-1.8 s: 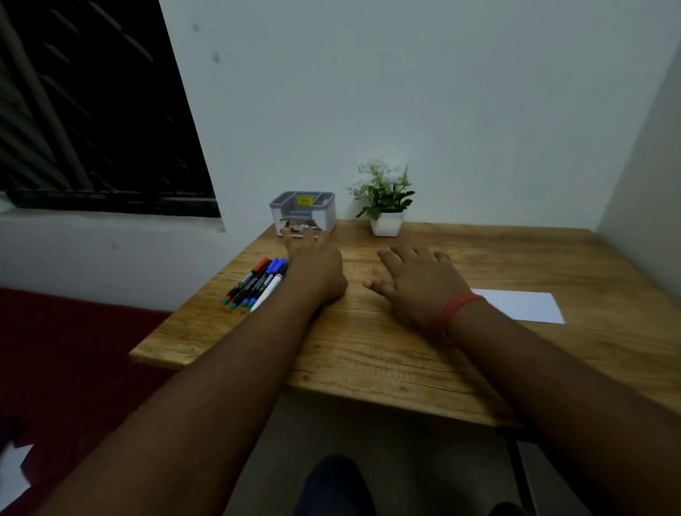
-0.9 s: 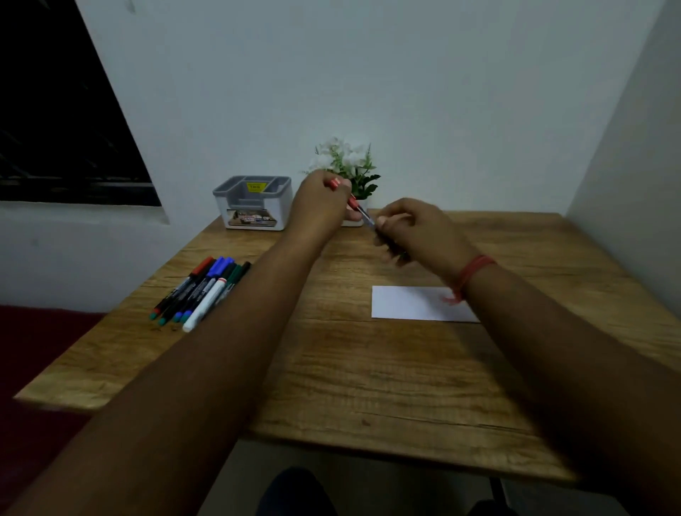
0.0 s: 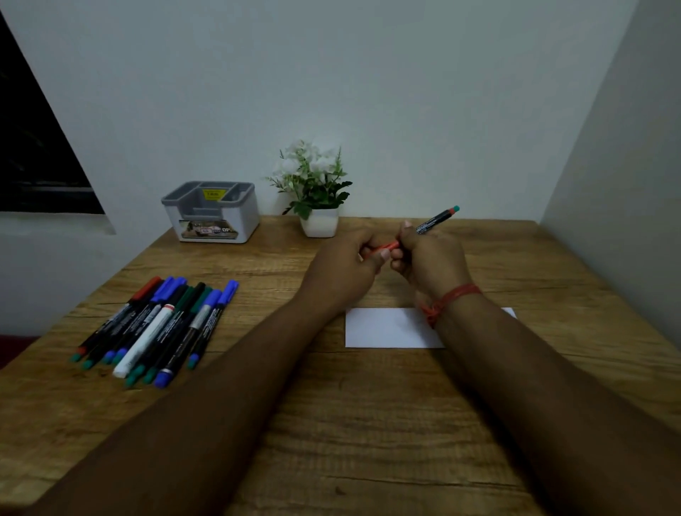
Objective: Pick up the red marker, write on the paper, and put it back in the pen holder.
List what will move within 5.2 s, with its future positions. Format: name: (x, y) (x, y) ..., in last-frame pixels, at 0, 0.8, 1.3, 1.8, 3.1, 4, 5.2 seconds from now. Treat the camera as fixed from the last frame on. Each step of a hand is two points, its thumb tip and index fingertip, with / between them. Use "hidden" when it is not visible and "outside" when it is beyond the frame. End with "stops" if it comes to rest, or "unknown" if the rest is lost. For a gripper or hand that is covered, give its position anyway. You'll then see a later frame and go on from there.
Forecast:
black marker with red trim: (421, 229) (443, 225) (432, 228) (403, 294) (403, 317) (404, 316) (410, 311)
red marker cap: (385, 249) (361, 268) (360, 272) (353, 274) stops
folded white paper: (428, 329) (428, 329) (428, 329) (419, 336) (415, 325) stops
left hand: (389, 249)/(389, 255) (362, 268)/(357, 266) (358, 263)/(335, 237) (373, 318)/(354, 253) (350, 324)/(333, 267) stops
right hand: (402, 223)/(398, 239) (426, 215)/(424, 226) (413, 225)/(403, 233) (371, 293)/(372, 296) (357, 335)/(362, 333) (359, 334)/(364, 332) (367, 330)/(370, 329)

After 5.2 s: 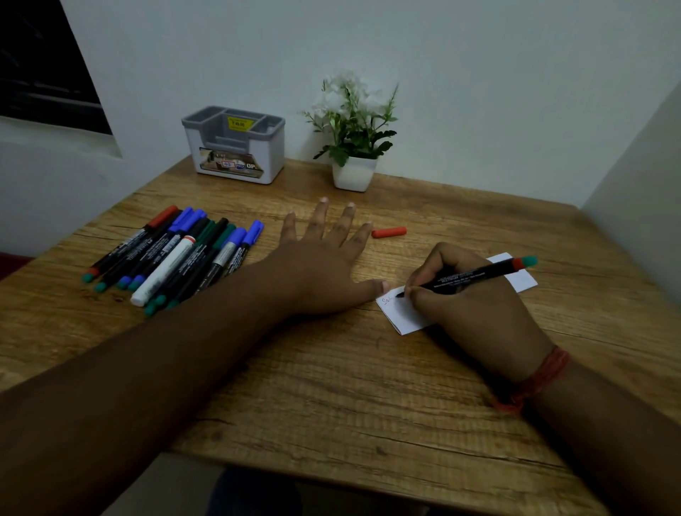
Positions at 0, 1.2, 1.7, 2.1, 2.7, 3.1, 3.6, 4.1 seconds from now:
black marker with red trim: (468, 277) (537, 235) (513, 194) (496, 197) (486, 202) (472, 209) (458, 178) (273, 90)
red marker cap: (389, 232) (389, 232) (395, 231) (401, 214) (412, 219) (422, 218) (404, 201) hidden
left hand: (387, 284)/(371, 219) (378, 250)/(361, 201) (386, 234)/(381, 226) (382, 214)/(386, 212) (394, 218)/(399, 216) (402, 212)/(402, 232) (385, 192)/(380, 192) (194, 175)/(168, 123)
right hand: (410, 291)/(415, 290) (471, 222)/(480, 212) (472, 197)/(477, 196) (461, 198)/(459, 199) (449, 205)/(454, 202) (441, 212)/(445, 213) (428, 180)/(416, 186) (284, 95)/(288, 95)

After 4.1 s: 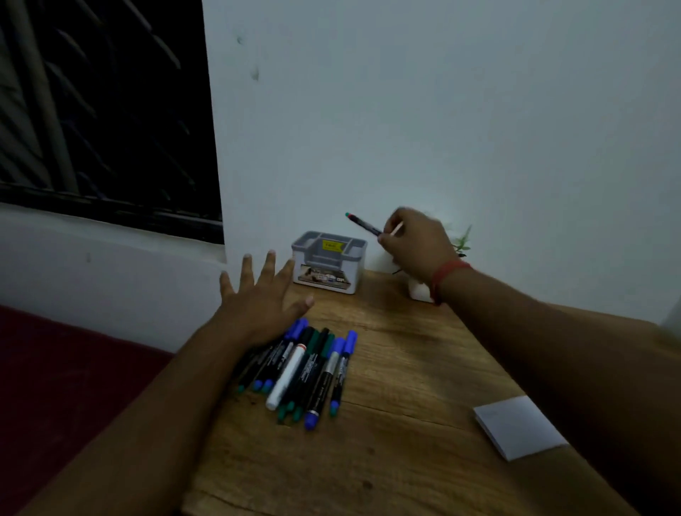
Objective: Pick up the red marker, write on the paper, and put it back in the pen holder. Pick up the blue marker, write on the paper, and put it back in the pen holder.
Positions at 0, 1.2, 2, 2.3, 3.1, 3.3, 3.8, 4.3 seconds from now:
black marker with red trim: (372, 230) (356, 240) stops
thin black marker with blue trim: (343, 371) (343, 371) (398, 357) (497, 317) (531, 331) (534, 331) (543, 325) (582, 325)
slim blue marker cap: (349, 343) (349, 343) (397, 323) (465, 296) (480, 341) (486, 339) (498, 333) (468, 348)
left hand: (312, 294)/(291, 252) (321, 305)/(316, 270) (407, 304)/(386, 314) (453, 272)/(449, 291) (491, 343)/(484, 341) (500, 343)/(494, 343) (512, 335)/(502, 337) (480, 347)/(470, 348)
right hand: (383, 235)/(385, 234) (399, 320)/(394, 288) (467, 349)/(469, 329) (500, 328)/(494, 317) (504, 329)/(499, 327) (510, 320)/(507, 328) (524, 311)/(515, 325) (567, 309)/(563, 319)

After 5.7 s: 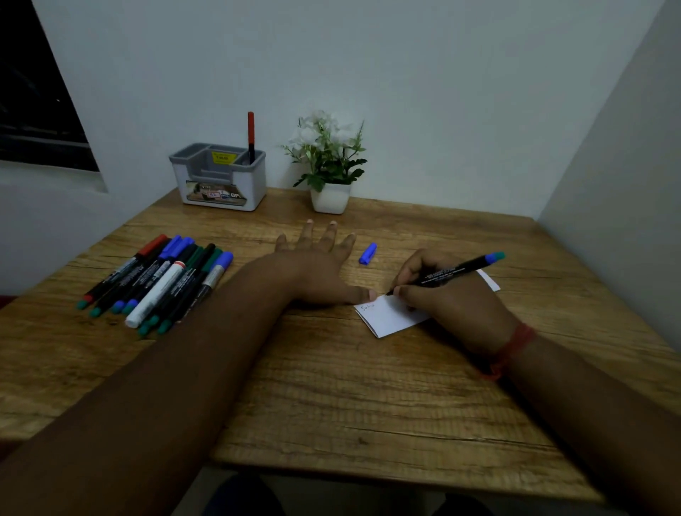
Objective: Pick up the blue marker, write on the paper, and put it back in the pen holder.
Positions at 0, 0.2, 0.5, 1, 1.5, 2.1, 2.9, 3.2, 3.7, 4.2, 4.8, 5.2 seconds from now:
thin black marker with blue trim: (447, 273) (443, 275) (439, 275) (441, 273) (442, 273) (442, 273) (445, 271) (450, 267) (483, 220) (451, 224) (448, 227) (441, 227)
slim blue marker cap: (368, 253) (368, 253) (368, 253) (368, 253) (368, 253) (368, 253) (368, 253) (368, 253) (368, 253) (375, 246) (380, 241) (394, 240)
left hand: (375, 295)/(353, 232) (374, 294)/(354, 231) (374, 294)/(353, 230) (375, 294)/(353, 229) (375, 295)/(355, 229) (375, 295)/(355, 230) (375, 295)/(356, 231) (375, 295)/(356, 231) (372, 258)/(359, 218) (367, 246)/(369, 244) (372, 244)/(378, 236) (384, 241)/(393, 236)
right hand: (400, 291)/(401, 287) (398, 293)/(401, 290) (394, 294)/(398, 294) (394, 293)/(398, 293) (397, 294)/(401, 294) (399, 292)/(402, 293) (403, 292)/(404, 292) (408, 288)/(407, 286) (427, 222)/(436, 218) (421, 220)/(422, 224) (416, 220)/(417, 228) (409, 225)/(417, 232)

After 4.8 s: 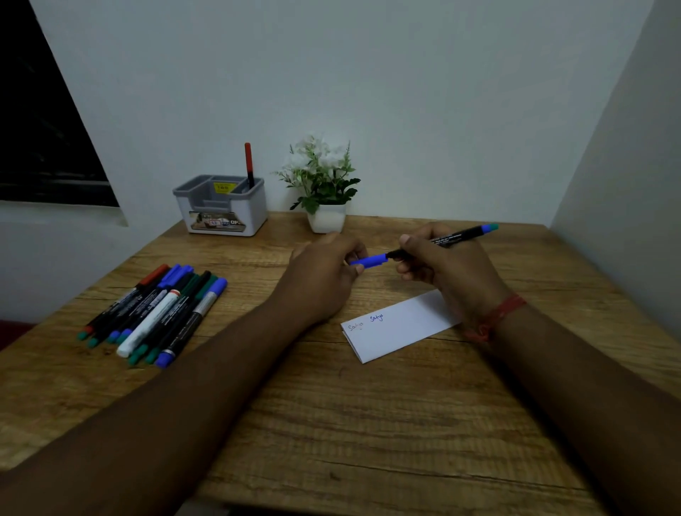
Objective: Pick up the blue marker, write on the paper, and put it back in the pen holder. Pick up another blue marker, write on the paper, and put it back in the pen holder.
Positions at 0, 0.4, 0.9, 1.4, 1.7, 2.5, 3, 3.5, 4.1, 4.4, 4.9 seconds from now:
thin black marker with blue trim: (438, 243) (431, 243) (427, 227) (304, 202) (254, 133) (255, 176) stops
slim blue marker cap: (370, 261) (382, 259) (383, 243) (313, 238) (293, 212) (252, 158) stops
thick black and silver marker with blue end: (193, 321) (193, 321) (193, 321) (193, 321) (193, 321) (193, 321) (193, 321) (211, 313) (373, 237) (394, 235) (412, 229)
wide blue marker cap: (218, 286) (218, 286) (218, 286) (218, 286) (218, 286) (218, 286) (218, 286) (270, 260) (333, 228) (353, 246) (380, 251)
left hand: (362, 264)/(367, 255) (371, 261)/(380, 255) (375, 246)/(378, 235) (231, 238)/(218, 196) (208, 244)/(195, 206) (204, 245)/(194, 210) (214, 259)/(227, 247) (252, 274)/(227, 278) (327, 219)/(340, 228) (347, 237)/(354, 255) (378, 246)/(379, 262)
right hand: (402, 238)/(405, 246) (394, 243)/(403, 250) (401, 219)/(395, 231) (302, 223)/(302, 213) (258, 138)/(263, 137) (256, 156)/(260, 137) (257, 226)/(255, 199) (332, 276)/(331, 255) (380, 241)/(378, 236) (393, 227)/(390, 233) (387, 232)/(390, 239)

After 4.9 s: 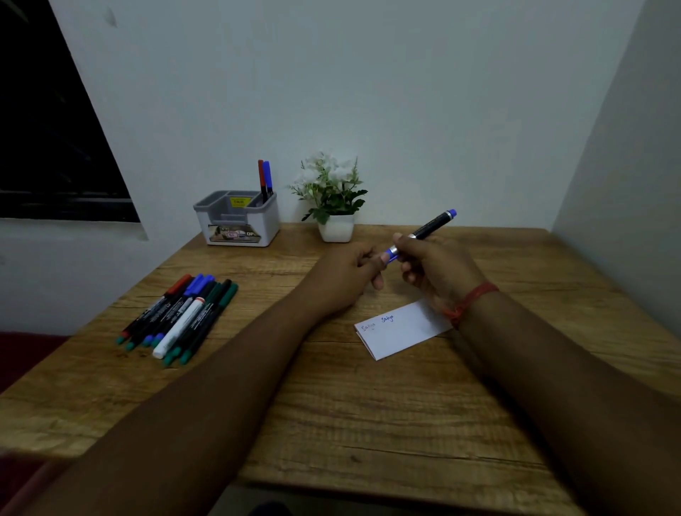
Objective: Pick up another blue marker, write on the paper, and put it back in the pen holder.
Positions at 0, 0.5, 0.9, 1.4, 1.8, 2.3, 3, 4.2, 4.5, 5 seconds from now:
thick black and silver marker with blue end: (416, 235) (479, 229) (439, 236) (430, 231) (427, 265) (443, 289) (440, 293) (446, 289) (448, 287) (454, 284)
wide blue marker cap: (387, 256) (367, 254) (369, 269) (359, 280) stops
left hand: (386, 251)/(387, 266) (368, 251)/(368, 259) (372, 265)/(369, 258) (360, 255)/(344, 236) (374, 297)/(347, 240) (379, 316)/(355, 252) stops
right hand: (393, 238)/(396, 245) (456, 223)/(459, 234) (417, 235)/(420, 247) (408, 234)/(410, 243) (398, 281)/(402, 273) (417, 303)/(416, 300) (412, 304)/(411, 305) (418, 300)/(418, 302) (422, 301)/(422, 301) (425, 295)/(427, 296)

